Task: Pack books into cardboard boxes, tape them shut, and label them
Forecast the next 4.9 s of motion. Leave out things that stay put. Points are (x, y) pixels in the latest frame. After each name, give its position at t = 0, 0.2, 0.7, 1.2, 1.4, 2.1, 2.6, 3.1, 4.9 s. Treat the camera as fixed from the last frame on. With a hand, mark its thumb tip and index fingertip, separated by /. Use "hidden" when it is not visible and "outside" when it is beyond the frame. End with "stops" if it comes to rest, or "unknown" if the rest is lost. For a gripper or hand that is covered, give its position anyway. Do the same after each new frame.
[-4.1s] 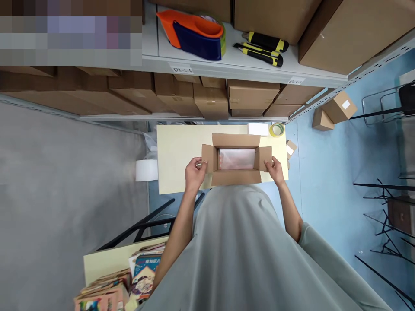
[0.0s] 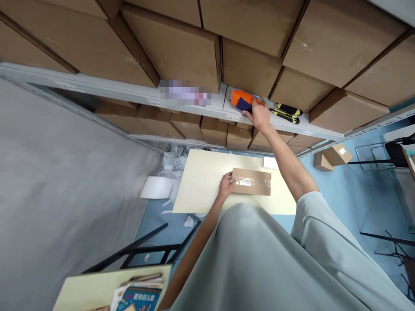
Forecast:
orange and blue tape dispenser: (245, 102) (248, 115) (258, 177) (258, 179) (258, 180) (257, 181) (255, 181) (250, 180) (259, 180)
left hand: (236, 178)/(233, 172) (236, 178)/(233, 172) (236, 178)/(233, 172) (245, 174)/(244, 178) (248, 176)/(245, 177) (243, 180)/(244, 178) (242, 178)/(241, 178) (238, 177)/(238, 178) unknown
right hand: (241, 107)/(251, 103) (246, 127)/(252, 124) (258, 178)/(262, 181) (258, 182)/(263, 184) (258, 182)/(263, 184) (258, 184)/(263, 185) (254, 184)/(263, 184) (248, 183)/(261, 183) (252, 184)/(264, 181)

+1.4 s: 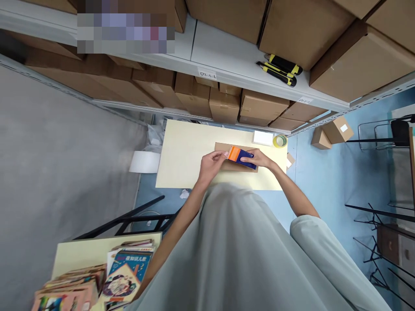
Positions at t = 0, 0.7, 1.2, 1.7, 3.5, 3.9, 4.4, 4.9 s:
orange and blue tape dispenser: (241, 157) (240, 159) (237, 158) (231, 156) (244, 157) (244, 157) (255, 160) (278, 162)
left hand: (229, 153)/(227, 154) (225, 157)/(227, 155) (223, 155)/(224, 155) (218, 154)/(220, 154) unknown
right hand: (240, 160)/(248, 161) (239, 162)/(247, 163) (234, 161)/(247, 162) (226, 160)/(244, 161) (235, 162)/(250, 159) (235, 163)/(249, 157) (247, 163)/(258, 158) (273, 165)/(282, 165)

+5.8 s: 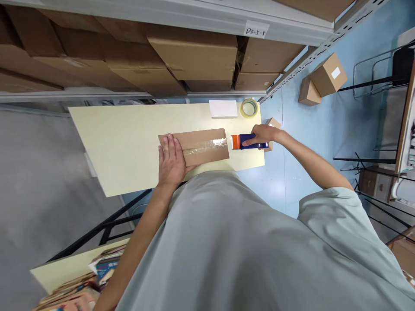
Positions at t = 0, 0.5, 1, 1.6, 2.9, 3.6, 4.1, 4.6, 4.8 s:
orange and blue tape dispenser: (248, 142) (246, 142) (224, 124) (162, 72) outside outside stops
left hand: (196, 157)/(177, 137) (199, 158)/(178, 137) (204, 164)/(178, 138) (200, 160)/(181, 137) (199, 161)/(184, 138) (200, 163)/(181, 138) (202, 161)/(182, 137) (202, 160)/(184, 138) (196, 156)/(175, 136)

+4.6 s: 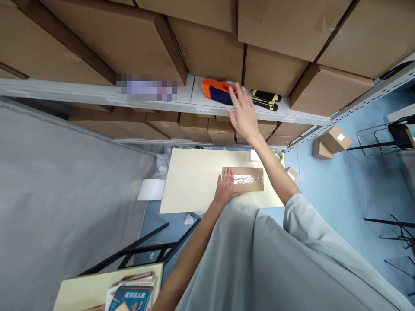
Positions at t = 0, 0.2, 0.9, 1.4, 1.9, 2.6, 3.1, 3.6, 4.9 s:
left hand: (242, 189)/(234, 171) (241, 184)/(230, 169) (234, 176)/(224, 175) (231, 174)/(217, 168) (232, 177)/(221, 168) (232, 181)/(220, 168) (236, 176)/(221, 171) (227, 173)/(221, 171) (231, 197)/(234, 182)
right hand: (228, 109)/(232, 93) (253, 151)/(262, 143) (252, 175)/(261, 175) (253, 174)/(265, 168) (252, 177)/(263, 171) (246, 176)/(265, 172) (248, 174)/(263, 172) (248, 174)/(261, 171) (247, 193)/(248, 181)

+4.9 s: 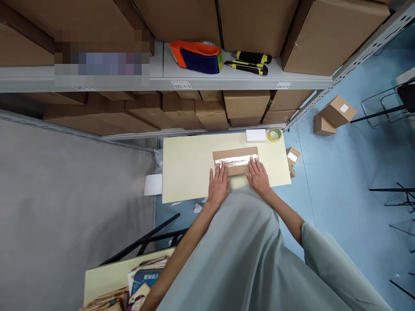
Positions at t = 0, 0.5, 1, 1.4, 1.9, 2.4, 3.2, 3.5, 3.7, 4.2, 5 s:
left hand: (229, 179)/(229, 164) (231, 179)/(236, 164) (238, 175)/(234, 159) (231, 175)/(214, 159) (216, 167)/(216, 164) (216, 176)/(214, 173) (215, 177)/(213, 173) (215, 173)/(214, 169) (215, 174)/(213, 170) (225, 184)/(220, 176) (216, 175)/(216, 171)
right hand: (245, 173)/(245, 161) (243, 174)/(242, 162) (238, 171)/(236, 159) (259, 163)/(264, 153) (255, 162)/(256, 163) (254, 167)/(255, 164) (258, 163)/(257, 167) (256, 161)/(260, 171) (258, 162)/(256, 168) (254, 179)/(252, 173) (253, 166)/(253, 171)

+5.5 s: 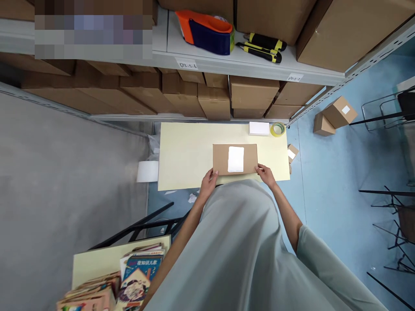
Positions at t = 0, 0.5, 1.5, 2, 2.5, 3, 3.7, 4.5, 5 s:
small cardboard box: (235, 159) (239, 159) (238, 155) (253, 154) (243, 158) (232, 157) (249, 156) (238, 156) (235, 157)
left hand: (217, 170)/(218, 169) (217, 159)/(221, 167) (224, 163)/(223, 158) (232, 161)/(231, 156) (225, 162)/(225, 158) (214, 165)/(212, 159) (236, 160)/(235, 155) (233, 166)/(223, 153) (229, 165)/(223, 165)
right hand: (255, 167)/(254, 165) (260, 165)/(257, 164) (250, 166)/(249, 156) (274, 163)/(274, 153) (266, 157)/(260, 154) (250, 161)/(247, 157) (267, 158)/(264, 154) (252, 157)/(253, 148) (252, 150)/(250, 143)

